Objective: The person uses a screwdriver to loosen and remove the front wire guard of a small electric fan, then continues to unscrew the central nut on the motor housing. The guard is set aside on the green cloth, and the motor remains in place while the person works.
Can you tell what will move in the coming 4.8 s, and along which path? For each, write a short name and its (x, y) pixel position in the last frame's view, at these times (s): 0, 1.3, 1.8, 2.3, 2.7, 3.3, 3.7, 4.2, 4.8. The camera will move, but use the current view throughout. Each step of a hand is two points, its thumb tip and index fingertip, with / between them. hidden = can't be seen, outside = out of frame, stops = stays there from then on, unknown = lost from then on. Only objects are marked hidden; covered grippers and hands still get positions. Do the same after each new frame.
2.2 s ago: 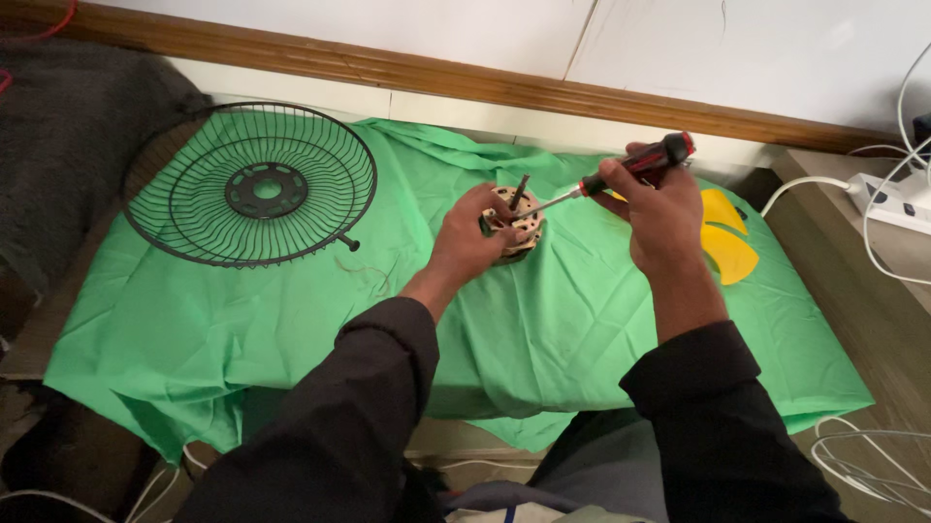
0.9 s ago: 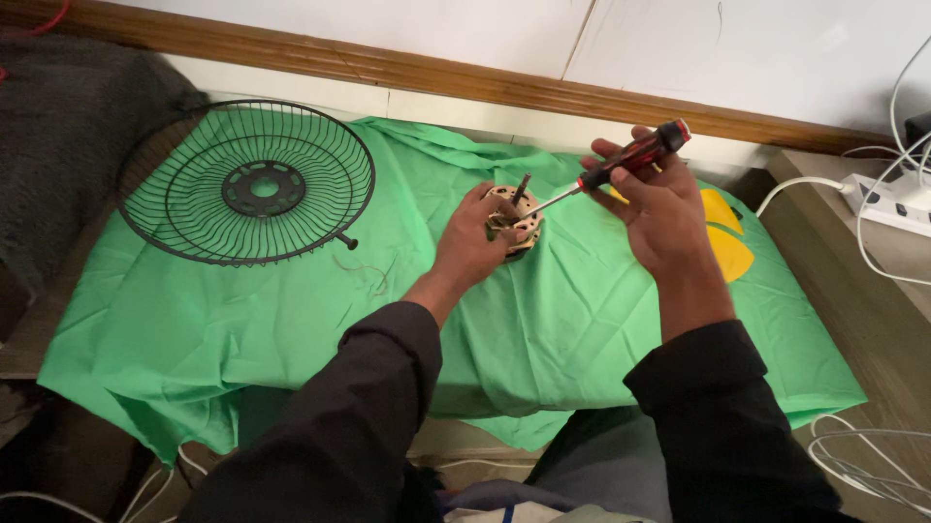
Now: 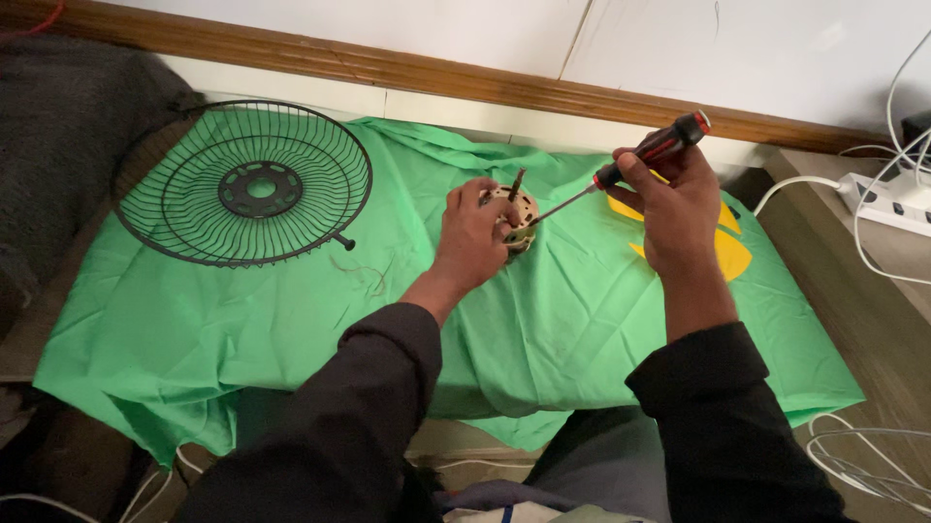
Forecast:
red and black screwdriver: (620, 169) (603, 163) (605, 167) (604, 167) (605, 170) (605, 163) (601, 166) (634, 167) (645, 181)
left hand: (501, 231)/(511, 222) (521, 241)/(512, 222) (522, 240)/(513, 220) (520, 240)/(509, 222) (520, 238)/(512, 221) (524, 240)/(514, 223) (523, 239)/(513, 221) (519, 242)/(518, 218) (533, 240)/(543, 229)
right hand: (627, 160)/(643, 145) (601, 151)/(612, 140) (600, 153)/(613, 145) (591, 153)/(607, 147) (598, 165)/(614, 148) (594, 157)/(599, 152) (589, 160)/(599, 150) (638, 155)/(640, 156) (646, 173)/(650, 170)

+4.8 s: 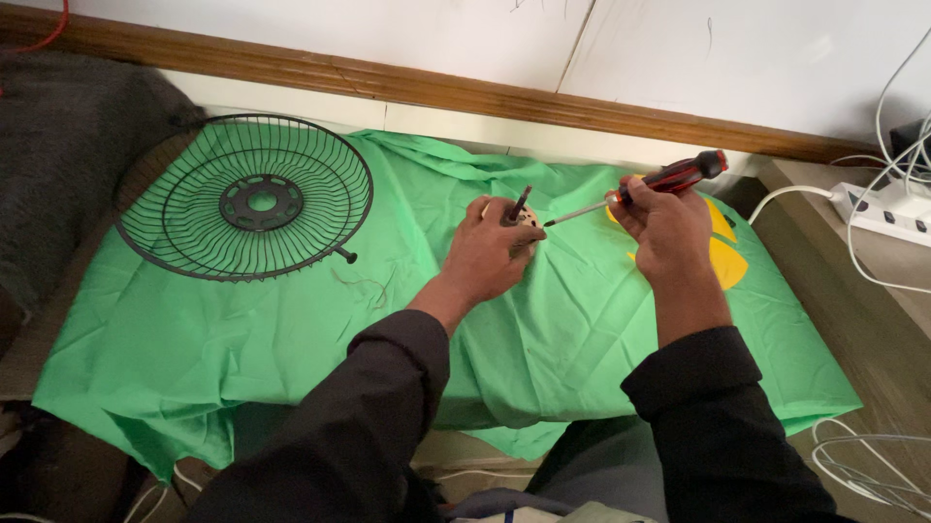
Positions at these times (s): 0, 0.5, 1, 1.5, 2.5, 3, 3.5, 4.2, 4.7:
red and black screwdriver: (637, 190) (644, 192) (642, 184) (607, 184) (583, 175) (596, 180) (593, 177) (602, 178) (597, 187)
left hand: (528, 250)/(538, 239) (530, 256)/(510, 231) (531, 243)/(517, 197) (528, 253)/(501, 205) (516, 250)/(505, 222) (519, 258)/(504, 228) (516, 260)/(505, 230) (512, 260)/(506, 230) (517, 252)/(506, 234)
right hand: (638, 183)/(642, 180) (648, 180)/(651, 179) (652, 168)/(653, 170) (610, 176)/(614, 167) (567, 184)/(584, 170) (588, 193)/(598, 145) (583, 185)/(601, 154) (581, 182)/(606, 170) (595, 172)/(618, 159)

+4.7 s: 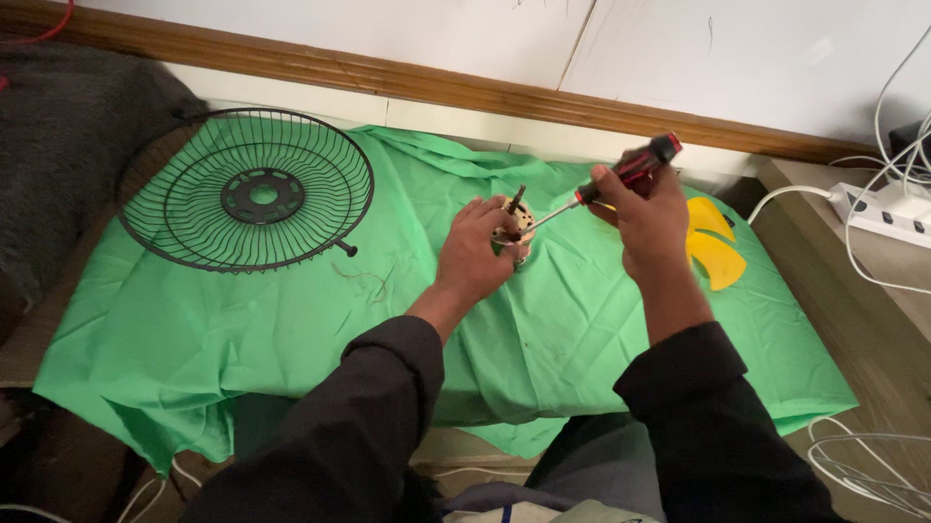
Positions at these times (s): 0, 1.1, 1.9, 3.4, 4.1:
right hand: (600, 171)/(623, 158) (610, 175)/(628, 168) (624, 179)/(639, 184) (604, 177)/(620, 173) (599, 177)/(620, 175)

